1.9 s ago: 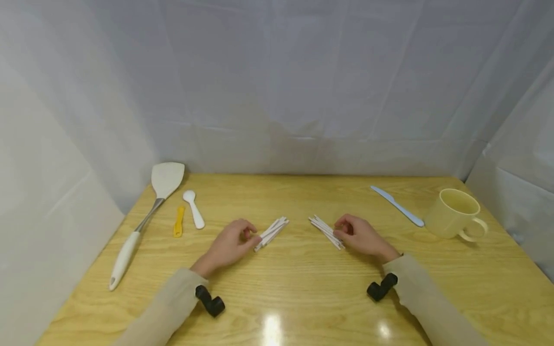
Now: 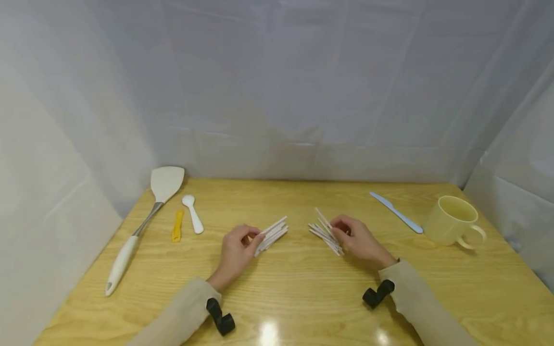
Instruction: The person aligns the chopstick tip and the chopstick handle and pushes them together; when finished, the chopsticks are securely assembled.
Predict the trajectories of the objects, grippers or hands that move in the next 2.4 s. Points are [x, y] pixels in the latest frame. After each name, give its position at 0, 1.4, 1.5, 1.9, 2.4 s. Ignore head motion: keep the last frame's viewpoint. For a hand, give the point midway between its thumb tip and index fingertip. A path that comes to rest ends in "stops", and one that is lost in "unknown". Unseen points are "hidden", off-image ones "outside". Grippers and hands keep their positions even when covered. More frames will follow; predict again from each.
white chopstick handle: [273, 227] [290, 241] [290, 240] [293, 243] [300, 264]
white chopstick tip: [325, 220] [326, 222] [325, 223] [326, 224] [305, 220]
left hand: [257, 233] [269, 248] [270, 248] [274, 252] [289, 269]
right hand: [320, 227] [307, 228] [307, 228] [305, 229] [293, 228]

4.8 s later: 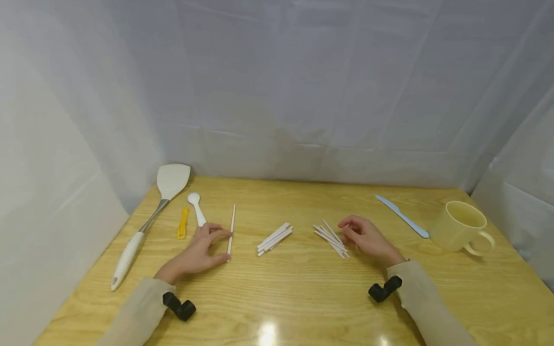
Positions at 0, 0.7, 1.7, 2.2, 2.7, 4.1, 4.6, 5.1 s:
white chopstick handle: hidden hidden [275, 238] [274, 237] [276, 239] [288, 233] [298, 245] [312, 254]
white chopstick tip: hidden hidden [327, 239] [328, 237] [328, 236] [332, 213] [336, 209] [326, 213]
left hand: [226, 242] [228, 237] [256, 244] [255, 243] [255, 241] [275, 240] [292, 256] [304, 265]
right hand: [331, 227] [327, 236] [328, 241] [331, 241] [333, 239] [324, 218] [321, 219] [311, 220]

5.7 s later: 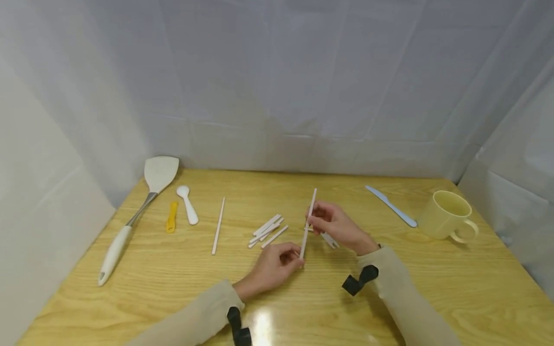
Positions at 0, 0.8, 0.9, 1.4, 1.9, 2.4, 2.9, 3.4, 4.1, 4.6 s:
white chopstick handle: [303, 247] [304, 248] [302, 253] [299, 259] [275, 252] [250, 247] [234, 243] [228, 243] [220, 241] [218, 241]
white chopstick tip: [311, 208] [309, 207] [307, 211] [303, 215] [277, 211] [250, 207] [233, 210] [229, 216] [224, 211] [225, 209]
left hand: [296, 256] [296, 252] [295, 249] [295, 247] [272, 241] [246, 237] [232, 235] [226, 237] [216, 234] [219, 226]
right hand: [299, 217] [297, 219] [297, 221] [292, 225] [303, 222] [314, 228] [319, 227] [319, 231] [320, 232] [321, 227]

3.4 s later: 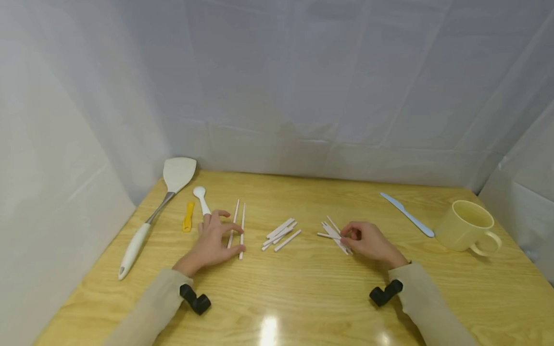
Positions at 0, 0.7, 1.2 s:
left hand: [239, 238] [230, 235] [233, 227]

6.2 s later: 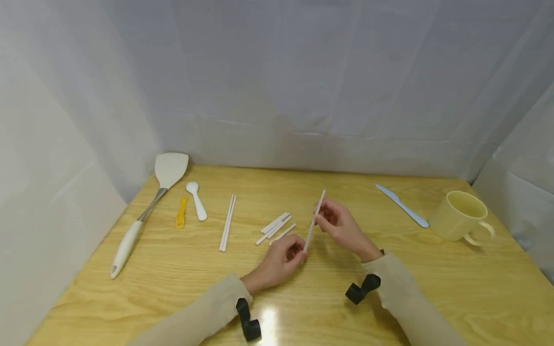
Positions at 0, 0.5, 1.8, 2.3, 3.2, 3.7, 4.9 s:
white chopstick handle: [307, 243] [309, 245] [284, 249] [259, 244] [247, 245] [242, 238] hidden
white chopstick tip: [319, 207] [319, 207] [286, 207] [261, 205] [250, 216] [246, 210] [246, 209]
left hand: [299, 249] [301, 250] [280, 236] [256, 231] [244, 236] [239, 230] [257, 241]
right hand: [306, 215] [306, 215] [313, 216] [330, 218] [331, 223] stops

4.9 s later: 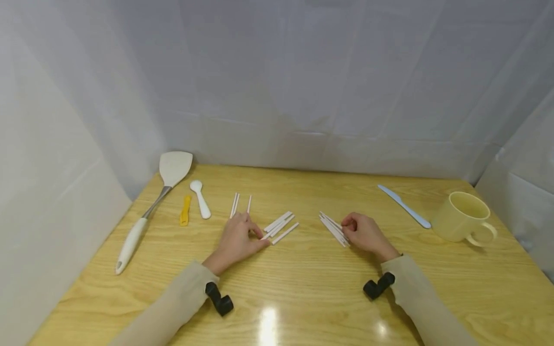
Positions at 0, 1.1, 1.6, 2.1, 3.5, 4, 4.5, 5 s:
white chopstick handle: [272, 233] [278, 227] [291, 233] [296, 234] [309, 239] [307, 240] [311, 247] [310, 257]
white chopstick tip: [332, 222] [334, 215] [330, 207] [331, 199] [318, 203] [317, 204] [317, 206] [311, 214]
left hand: [260, 239] [264, 232] [278, 236] [291, 244] [301, 251] [299, 252] [304, 250] [305, 247]
right hand: [334, 225] [335, 217] [326, 218] [315, 209] [305, 214] [304, 217] [306, 217] [301, 222]

